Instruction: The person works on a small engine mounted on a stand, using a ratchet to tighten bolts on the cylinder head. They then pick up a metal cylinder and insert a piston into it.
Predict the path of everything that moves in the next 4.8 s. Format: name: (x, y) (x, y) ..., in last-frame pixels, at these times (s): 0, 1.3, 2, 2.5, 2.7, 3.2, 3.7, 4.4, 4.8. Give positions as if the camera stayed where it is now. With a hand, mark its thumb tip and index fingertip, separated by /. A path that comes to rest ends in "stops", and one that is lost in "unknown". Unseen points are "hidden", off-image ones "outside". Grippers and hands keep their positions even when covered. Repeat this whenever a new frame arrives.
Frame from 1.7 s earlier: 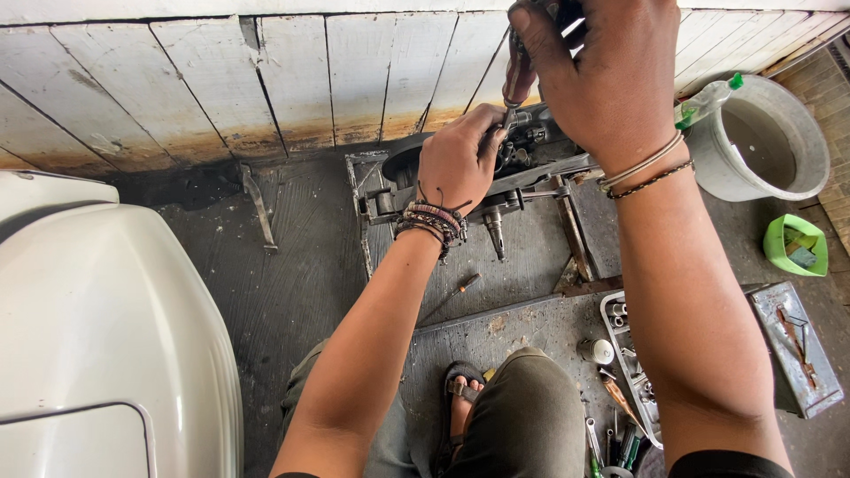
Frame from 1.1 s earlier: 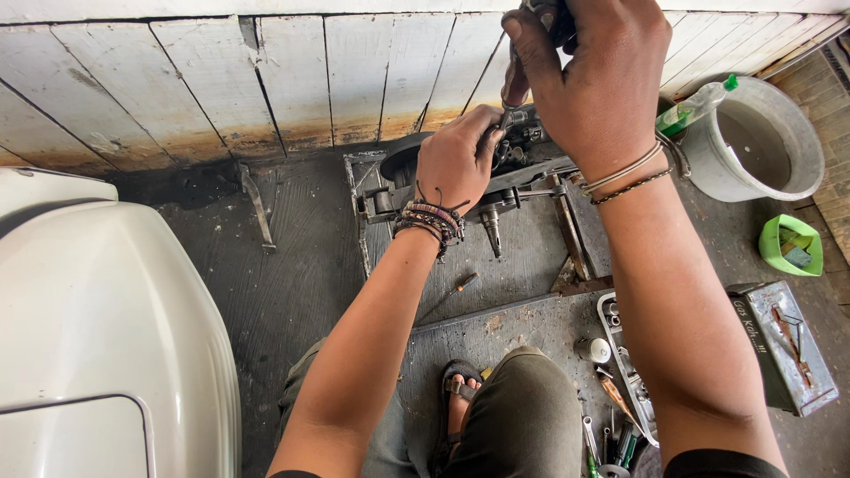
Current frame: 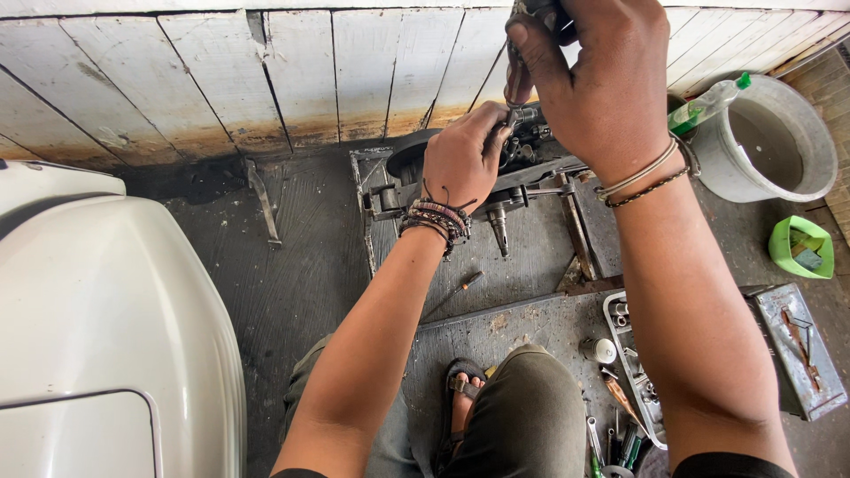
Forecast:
screwdriver with red striped handle: (519, 77) (529, 84) (591, 109) (551, 162) (554, 162) (557, 169) (563, 172) (583, 184) (583, 181)
left hand: (504, 126)/(507, 123) (502, 129)/(510, 122) (487, 133)/(493, 125) (460, 149)/(468, 127) (461, 152)/(475, 120) (478, 154)/(477, 147) (480, 153)/(476, 156) (494, 172)/(500, 127) (501, 202)/(500, 148)
right hand: (519, 28)/(543, 38) (528, 20)/(561, 24) (652, 90)/(717, 43) (616, 172)/(638, 152) (617, 178)/(633, 160) (623, 174)/(632, 163) (631, 170)/(609, 161) (628, 179)/(598, 187) (628, 177)/(600, 185)

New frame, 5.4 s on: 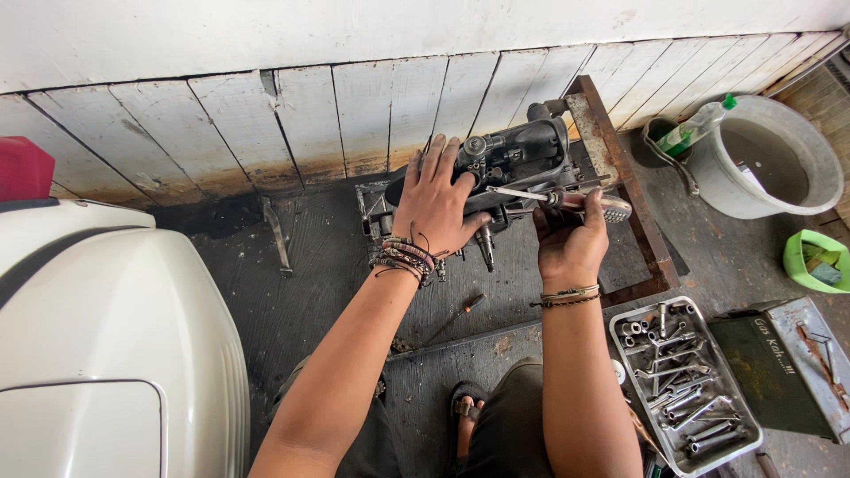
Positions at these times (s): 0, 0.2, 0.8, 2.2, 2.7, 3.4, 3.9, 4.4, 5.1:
screwdriver with red striped handle: (558, 199) (567, 201) (549, 201) (543, 198) (542, 193) (528, 195) (518, 194) stops
left hand: (488, 217)/(467, 183) (492, 196)/(464, 183) (479, 187)/(476, 193) (477, 191)/(474, 191) (478, 184)/(473, 187) (504, 213)/(502, 196) (494, 204)/(494, 193) stops
right hand: (599, 192)/(573, 204) (606, 196)/(581, 206) (587, 194)/(563, 203) (581, 191)/(559, 193) (571, 195)/(550, 188) (548, 190)/(554, 186) (530, 190)/(541, 185) (533, 188)/(541, 184) (539, 191)/(548, 186)

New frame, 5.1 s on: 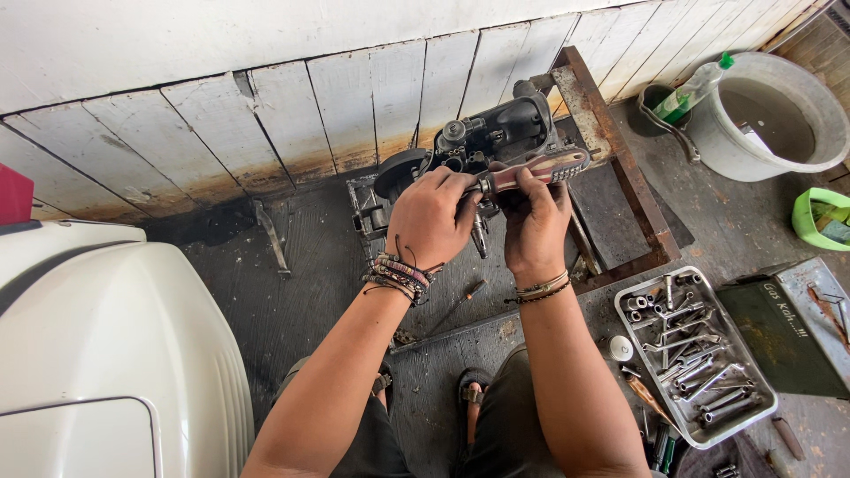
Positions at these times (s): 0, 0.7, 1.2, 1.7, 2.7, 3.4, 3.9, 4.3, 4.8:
screwdriver with red striped handle: (505, 179) (504, 186) (504, 184) (499, 185) (501, 185) (498, 187) (501, 191) (498, 200) (498, 204)
left hand: (477, 193)/(474, 181) (477, 198)/(474, 191) (479, 197)/(474, 188) (478, 197)/(473, 186) (480, 201)/(472, 187) (482, 203)/(472, 186) (470, 204)/(477, 196) (480, 215)/(483, 215) (486, 217)/(484, 220)
right hand: (522, 172)/(532, 166) (524, 186)/(529, 163) (524, 180)/(529, 160) (515, 181)/(523, 162) (520, 180)/(522, 161) (512, 183)/(519, 166) (515, 179)/(520, 162) (506, 180)/(507, 166) (503, 177)/(500, 168)

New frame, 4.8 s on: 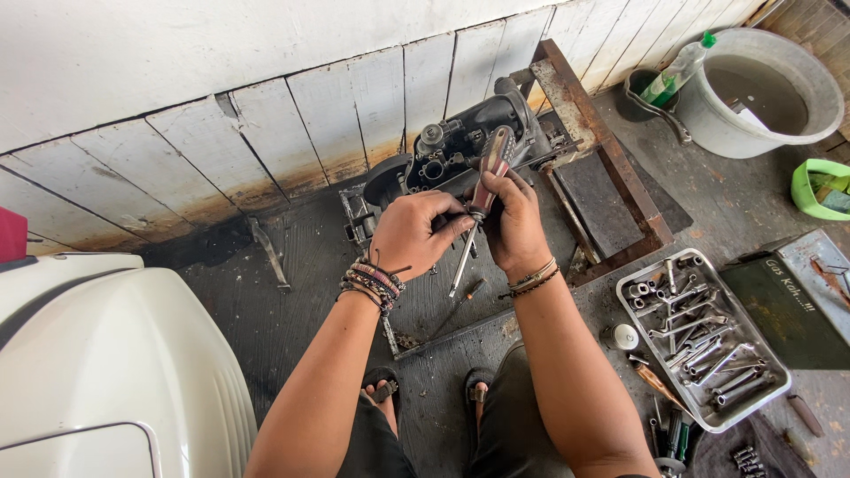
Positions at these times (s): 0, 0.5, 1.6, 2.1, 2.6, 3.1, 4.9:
screwdriver with red striped handle: (482, 202) (477, 189) hidden hidden hidden (620, 270) (623, 336)
left hand: (469, 216)/(467, 219) (451, 205)/(461, 225) (585, 277)/(574, 287) (641, 299)/(615, 301) (565, 302)/(553, 314) (461, 318)/(450, 320) unknown
right hand: (484, 175)/(481, 166) (486, 172)/(492, 156) (559, 248)/(566, 260) unknown

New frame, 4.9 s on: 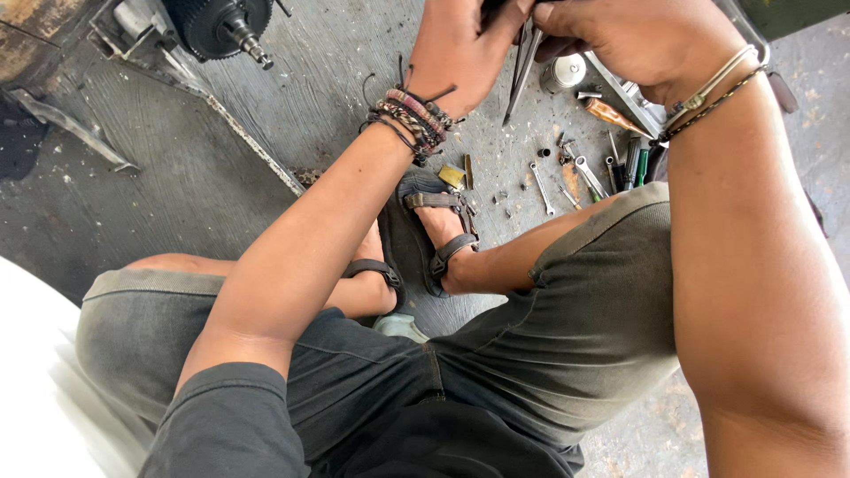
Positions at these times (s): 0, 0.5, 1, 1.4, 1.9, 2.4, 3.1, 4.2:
screwdriver with red striped handle: (529, 46) (668, 29) outside (800, 36) (657, 122) (678, 103) (678, 98) (686, 88)
silver piston: (566, 70) (566, 70) (566, 70) (566, 70) (566, 70) (566, 70) (570, 69) (500, 101)

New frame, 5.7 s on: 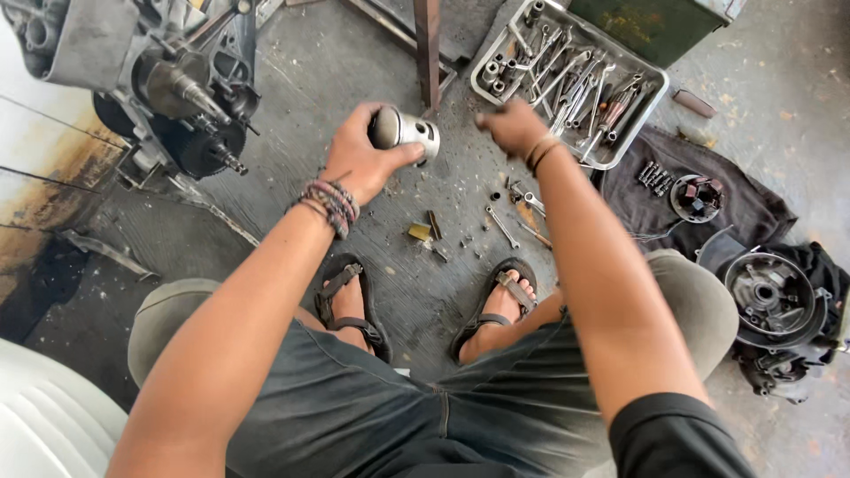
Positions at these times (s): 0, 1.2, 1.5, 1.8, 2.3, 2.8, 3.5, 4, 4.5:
silver piston: (405, 134) (362, 101) (356, 97) (335, 81) (327, 55) (340, 49) (358, 50) outside outside
hollow steel piston pin: hidden hidden hidden (484, 146) outside outside (426, 0) outside hidden
small needle roller bearing: (494, 197) (494, 197) (494, 197) (475, 151) outside (396, 19) (404, 30) outside outside
left hand: (428, 150)/(394, 110) (358, 103)/(360, 100) (342, 100)/(353, 91) (310, 85)/(333, 68) (330, 19)/(368, 22) (344, 22)/(372, 19) (367, 27)/(392, 31) outside outside
right hand: (472, 127)/(482, 134) (499, 201)/(508, 192) (495, 197)/(502, 194) (466, 149)/(478, 150) outside (389, 24)/outside (393, 31)/(387, 10) outside (363, 39)/(349, 39)

